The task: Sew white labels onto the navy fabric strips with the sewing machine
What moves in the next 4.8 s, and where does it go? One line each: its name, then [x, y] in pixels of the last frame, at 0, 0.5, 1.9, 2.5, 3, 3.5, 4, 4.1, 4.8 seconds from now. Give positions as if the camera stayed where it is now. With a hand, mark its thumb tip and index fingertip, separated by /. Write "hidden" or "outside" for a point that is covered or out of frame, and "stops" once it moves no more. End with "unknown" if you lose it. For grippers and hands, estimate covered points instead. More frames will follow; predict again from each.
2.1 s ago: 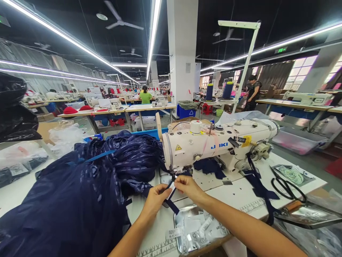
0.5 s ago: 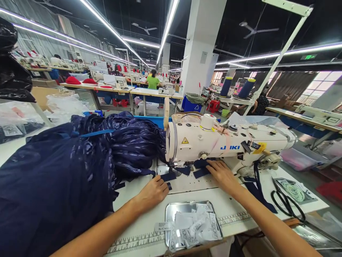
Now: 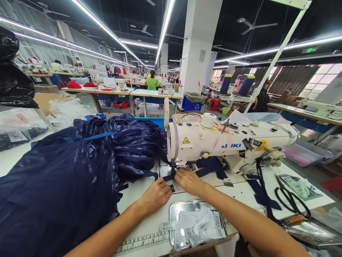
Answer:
navy fabric strip: [171, 188] [172, 186] [174, 185] [173, 185] [174, 174] [174, 171] [174, 171] [173, 171] [168, 172]
white label: hidden hidden [171, 180] [170, 179] hidden hidden hidden hidden [168, 167]
navy fabric tab: [169, 177] hidden [179, 183] [177, 178] [174, 170] [174, 168] [174, 168] [174, 169] [175, 171]
left hand: [169, 190]/[166, 195] [169, 187]/[167, 193] [170, 187]/[170, 191] [170, 192]/[170, 195] [174, 185]/[177, 186] [176, 182]/[178, 182] [176, 180]/[178, 180] [173, 179]/[174, 181] [167, 181]/[175, 177]
right hand: [179, 178]/[178, 181] [193, 181]/[192, 179] [178, 182]/[176, 185] [181, 187]/[174, 183] [185, 178]/[176, 174] [185, 177]/[176, 171] [183, 175]/[175, 169] [182, 177]/[176, 172] [182, 183]/[176, 177]

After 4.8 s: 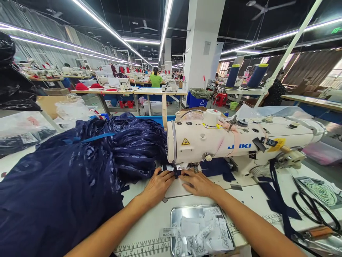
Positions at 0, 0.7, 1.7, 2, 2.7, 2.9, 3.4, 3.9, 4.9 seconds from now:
bundle of navy garments: [83, 168] [83, 168] [83, 168] [83, 168] [83, 168] [83, 168] [83, 168] [83, 168] [52, 202]
navy fabric strip: [169, 173] [169, 174] [164, 167] [163, 162] [164, 163] [164, 161] [165, 158] hidden hidden
left hand: [168, 183]/[176, 179] [166, 184]/[176, 178] [165, 175]/[167, 171] [167, 172]/[169, 171] [167, 172]/[170, 170] [168, 171]/[170, 170] [169, 169]/[170, 168] [126, 198]/[137, 187] [84, 226]/[93, 226]
right hand: [183, 185]/[178, 179] [182, 186]/[177, 179] [182, 179]/[183, 172] [190, 181]/[187, 181] [187, 183]/[185, 187] [186, 184]/[184, 187] [182, 182]/[181, 184] [186, 184]/[185, 182] [125, 212]/[119, 202]

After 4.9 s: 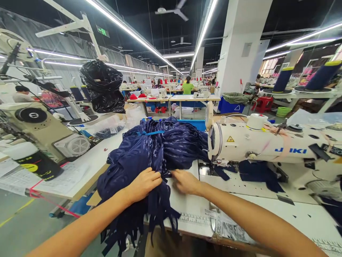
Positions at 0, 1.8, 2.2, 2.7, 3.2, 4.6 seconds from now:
bundle of navy garments: [144, 161] [149, 172] [152, 158] [151, 162] [150, 152] [150, 152]
navy fabric strip: hidden hidden hidden hidden [192, 187] [212, 177]
left hand: [156, 181]/[159, 184] [202, 195]/[203, 193] [193, 182]/[196, 175] [175, 231]/[184, 217] [193, 170]/[192, 171] [212, 177]/[210, 178]
right hand: [175, 184]/[170, 176] [181, 148]/[182, 146] [187, 145]/[187, 144] [190, 155]/[190, 151] [187, 196]/[182, 188] [238, 221]/[241, 220]

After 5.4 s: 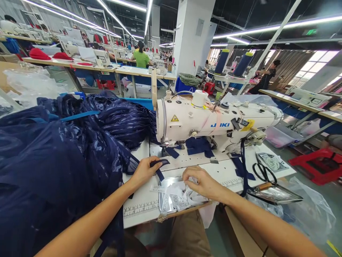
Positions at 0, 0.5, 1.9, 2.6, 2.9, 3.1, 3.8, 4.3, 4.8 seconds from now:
navy fabric strip: [160, 163] [156, 162] [154, 161] [151, 172] [151, 171] [150, 171] [164, 151] [160, 164] [159, 164]
white label: [185, 183] [172, 166] [155, 169] [156, 163] [155, 162] [154, 162] [157, 160] stops
navy fabric tab: hidden hidden hidden hidden hidden hidden [190, 144] [167, 159] [165, 160]
left hand: [163, 163]/[162, 167] [160, 159]/[158, 164] [161, 160]/[158, 166] [160, 161]/[156, 168] [160, 161]/[158, 164] [160, 161]/[158, 164] [161, 156]/[162, 161] [157, 167]/[155, 171] [157, 166]/[156, 170]
right hand: [187, 180]/[185, 183] [177, 163]/[175, 164] [164, 166]/[161, 165] [161, 157]/[162, 160] [158, 157]/[162, 161] [159, 157]/[161, 161] [194, 150]/[192, 152] [171, 160]/[169, 160] [168, 159]/[167, 162]

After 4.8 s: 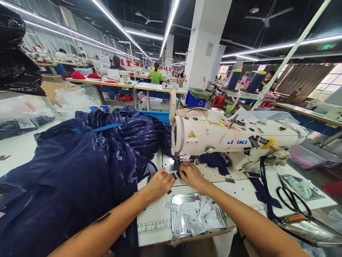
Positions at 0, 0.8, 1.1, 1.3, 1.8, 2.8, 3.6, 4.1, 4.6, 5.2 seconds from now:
navy fabric strip: [173, 177] [172, 184] [171, 185] [172, 183] [173, 183] [175, 179] [174, 180] [177, 167] stops
navy fabric tab: [179, 173] [176, 174] [176, 173] [179, 174] [177, 175] [179, 177] [178, 174] [176, 163] stops
left hand: [171, 179]/[169, 183] [175, 181]/[171, 186] [174, 180]/[171, 185] [174, 180]/[171, 185] [174, 179]/[171, 184] [173, 180]/[172, 183] [171, 184]/[170, 186] [177, 179]/[179, 179] [178, 176]/[180, 177] [178, 171]/[180, 173]
right hand: [181, 172]/[180, 175] [177, 174]/[174, 173] [177, 173]/[174, 175] [179, 173]/[178, 175] [180, 175]/[178, 176] [180, 174]/[179, 177] [183, 182]/[176, 178] [188, 173]/[178, 168] [189, 172]/[178, 166] [188, 168]/[179, 164]

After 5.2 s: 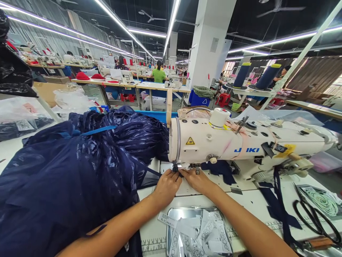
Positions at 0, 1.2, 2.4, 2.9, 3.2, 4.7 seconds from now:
navy fabric strip: [176, 171] [173, 175] [168, 169] [162, 165] [163, 161] hidden
left hand: [177, 179]/[178, 181] [168, 186]/[176, 179] [167, 183]/[174, 173] [164, 175]/[168, 169] [167, 172]/[171, 170] [159, 179]/[164, 174]
right hand: [188, 175]/[178, 171] [183, 181]/[176, 180] [180, 182]/[177, 173] [181, 180]/[183, 173] [191, 183]/[186, 182] [193, 175]/[193, 178]

